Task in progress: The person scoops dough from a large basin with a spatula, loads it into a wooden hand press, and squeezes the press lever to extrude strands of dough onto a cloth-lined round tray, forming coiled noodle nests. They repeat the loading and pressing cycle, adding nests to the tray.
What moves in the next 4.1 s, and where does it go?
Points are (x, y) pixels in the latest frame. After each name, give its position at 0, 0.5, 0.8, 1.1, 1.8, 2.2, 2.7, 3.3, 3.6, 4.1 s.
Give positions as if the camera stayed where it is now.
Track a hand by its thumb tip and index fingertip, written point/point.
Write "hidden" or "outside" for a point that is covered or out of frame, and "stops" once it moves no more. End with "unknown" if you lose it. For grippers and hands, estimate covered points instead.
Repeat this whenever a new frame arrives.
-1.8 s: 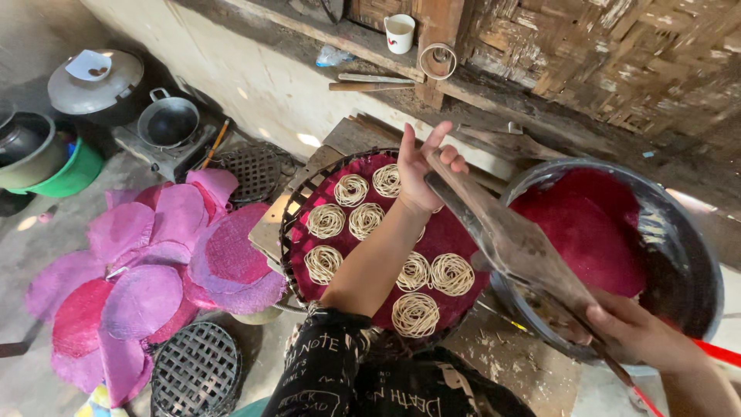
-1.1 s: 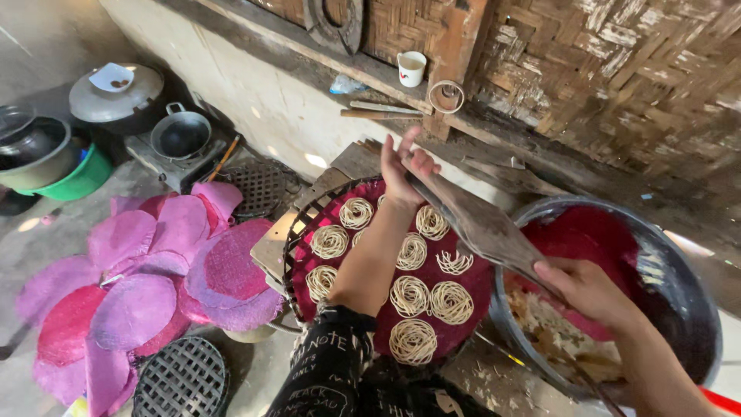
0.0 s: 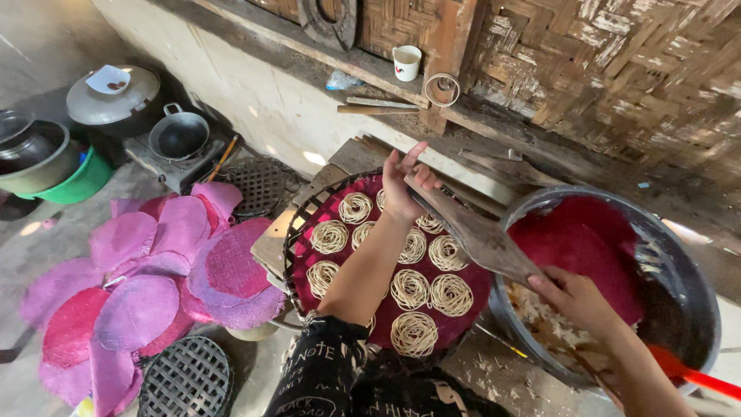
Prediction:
wooden press handle with white plunger: (486, 241) (601, 235) (618, 285) (599, 295) (579, 296) (568, 301) stops
wooden press handle with metal barrel: (475, 250) (576, 249) (598, 294) (584, 303) hidden hidden hidden hidden hidden hidden
left hand: (393, 147)/(426, 139) (312, 145)/(344, 130) (226, 211)/(253, 196) (256, 272)/(264, 259) (359, 327)/(374, 320) (293, 315)/(304, 301) (248, 344)/(254, 328) (244, 342)/(251, 326) (247, 338)/(254, 322) (250, 339)/(257, 322)
right hand: (532, 283)/(535, 276) (607, 327)/(600, 320) (606, 325)/(599, 331) (587, 311)/(583, 317) (556, 336)/(587, 323) (428, 339)/(427, 332) (395, 325)/(394, 320) (393, 335)/(387, 325) (397, 319)/(389, 309) (410, 320)/(399, 313)

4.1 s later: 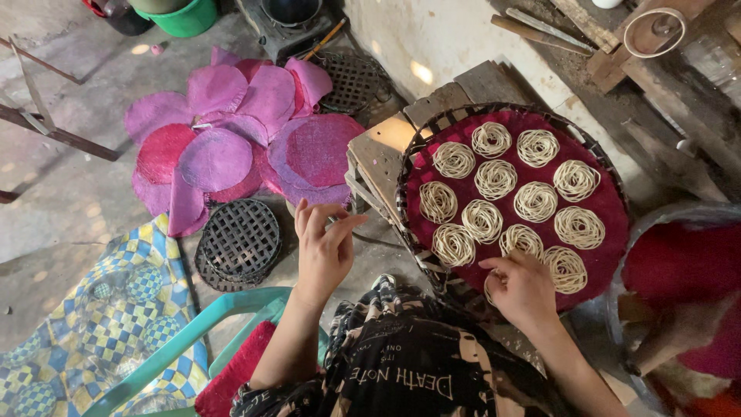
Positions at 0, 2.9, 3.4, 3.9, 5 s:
round dark red cloth: (322, 151) (322, 151) (311, 140) (308, 3) (544, 235)
left hand: (347, 229)/(362, 217) (307, 182)/(309, 168) (309, 175)/(313, 170) (311, 56)/(329, 34) (413, 181)/(404, 169)

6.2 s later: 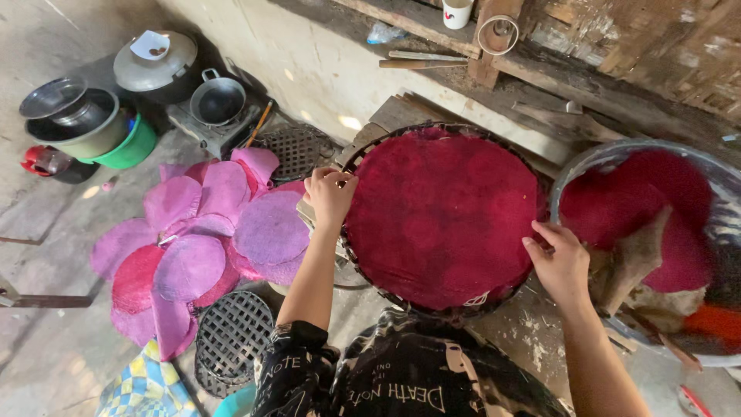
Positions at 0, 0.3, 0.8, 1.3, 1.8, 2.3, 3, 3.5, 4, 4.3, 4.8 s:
wooden press handle with white plunger: (639, 255) (639, 247) (664, 242) (614, 138) (669, 272) (707, 242) (534, 233) (545, 232) (576, 231) (575, 242) (552, 261)
wooden press handle with metal barrel: hidden hidden (636, 256) (575, 143) (562, 237) (463, 189) (392, 185) (420, 185) (456, 183) (454, 195) (435, 213)
round dark red cloth: (441, 218) (419, 206) stops
wooden-handled dough spatula: (658, 335) (658, 335) (658, 335) (658, 335) (658, 335) (642, 321) (630, 310) (672, 329) (659, 336) (634, 325) (623, 309)
left hand: (358, 176)/(352, 175) (339, 179)/(327, 170) (375, 176)/(367, 155) (556, 154)/(551, 133) (509, 235)/(516, 225) (505, 226)/(526, 168) (438, 214)/(434, 184) (457, 217)/(466, 186) (495, 219)/(504, 186) (493, 223)/(504, 205) (478, 246)/(491, 223)
right hand: (525, 239)/(533, 222) (615, 248)/(647, 241) (625, 273)/(637, 257) (613, 209)/(631, 156) (693, 226)/(725, 185) outside (665, 324)/(672, 324) (703, 345)/(702, 348) (704, 356)/(704, 359) (660, 333)/(671, 339) (641, 322)/(635, 314)

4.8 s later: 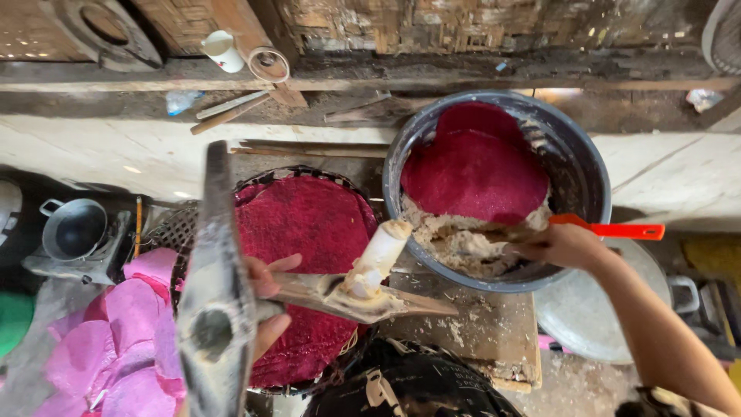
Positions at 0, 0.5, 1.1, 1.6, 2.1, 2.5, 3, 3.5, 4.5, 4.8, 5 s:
wooden press handle with white plunger: (361, 298) (449, 262) (454, 255) (459, 249) (455, 254) (449, 250) (442, 246) (441, 252) (446, 257) stops
wooden press handle with metal barrel: (214, 327) (422, 237) (434, 236) (431, 216) (430, 220) (435, 221) (415, 210) (409, 206) (437, 205) (425, 198) (414, 190)
wooden-handled dough spatula: (509, 244) (530, 206) (540, 258) (534, 222) (537, 246) (524, 220) (517, 211) (515, 210) (486, 190) (500, 202) (488, 231)
left hand: (293, 320)/(281, 300) (426, 247)/(417, 210) (430, 247)/(425, 215) (431, 229)/(426, 205) (429, 236)/(422, 206) (434, 236)/(427, 204) (414, 224)/(411, 203) (414, 210)/(410, 185) (430, 216)/(419, 187) (423, 207)/(411, 181) (421, 200)/(411, 180)
right hand: (522, 253)/(519, 245) (550, 229)/(529, 214) (492, 262)/(472, 237) (582, 240)/(578, 207) (520, 262)/(465, 232) (561, 237)/(570, 211) (610, 231)/(526, 221) (547, 234)/(555, 199) (505, 221)/(505, 198) (517, 227)/(530, 209) (497, 244)/(508, 230)

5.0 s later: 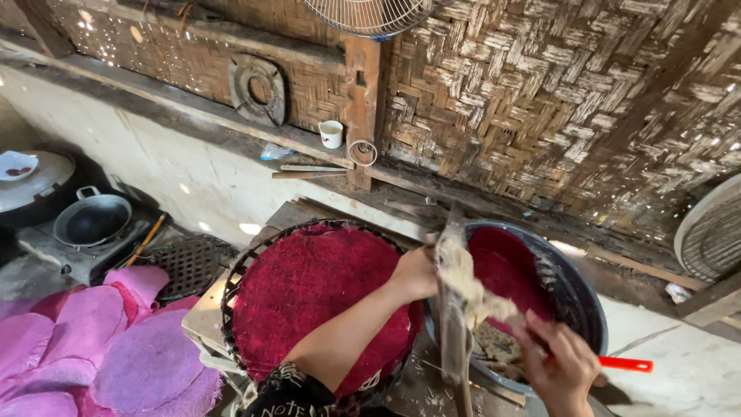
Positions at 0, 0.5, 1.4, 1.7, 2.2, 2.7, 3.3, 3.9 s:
wooden press handle with white plunger: (465, 342) (452, 349) (439, 325) (469, 332) (444, 295) (454, 290) (420, 282) (459, 300)
wooden press handle with metal barrel: (452, 272) (442, 266) (376, 236) (376, 294) (374, 325) (372, 306) (375, 297) (398, 349)
wooden-handled dough spatula: (512, 317) (497, 338) hidden hidden hidden hidden hidden hidden
left hand: (457, 281)/(450, 265) (441, 273)/(435, 263) (405, 269)/(411, 242) (389, 321)/(402, 261) (383, 336)/(388, 312) (366, 316)/(370, 300) (379, 308)/(379, 285) (346, 284)/(358, 186)
right hand: (521, 327)/(532, 316) (510, 348)/(517, 329) (525, 336)/(500, 324) (516, 337)/(454, 309) (459, 307)/(422, 300) (433, 338)/(473, 258) (428, 361)/(432, 267) (528, 359)/(454, 383)

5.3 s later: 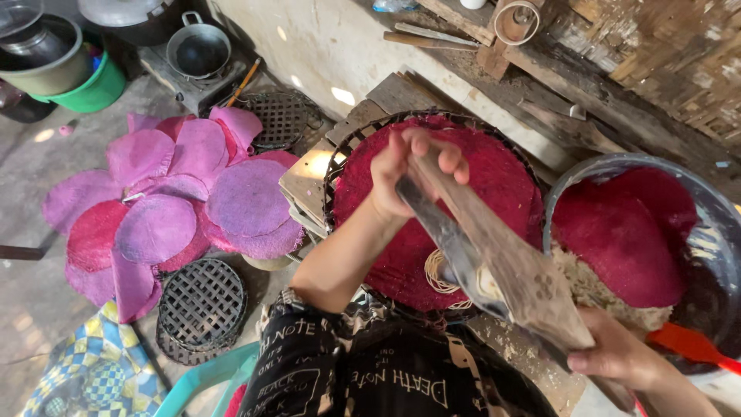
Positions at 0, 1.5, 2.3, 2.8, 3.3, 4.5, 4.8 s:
wooden press handle with white plunger: (521, 278) (465, 246) (483, 253) (432, 197) (407, 191) (471, 199) (461, 202)
wooden press handle with metal barrel: (477, 278) (431, 261) (452, 264) (407, 212) (383, 207) (443, 212) (437, 214)
left hand: (394, 138)/(418, 158) (294, 130)/(345, 103) (352, 132)/(390, 127) (290, 76)/(336, 57) (248, 81)/(290, 57) (333, 60)/(378, 47) (347, 78)/(383, 71)
right hand: (578, 362)/(546, 324) (531, 307)/(517, 301) (539, 309)/(525, 300) (486, 237)/(474, 262) (474, 238)/(475, 253) (529, 245)/(516, 265) (507, 241)/(503, 268)

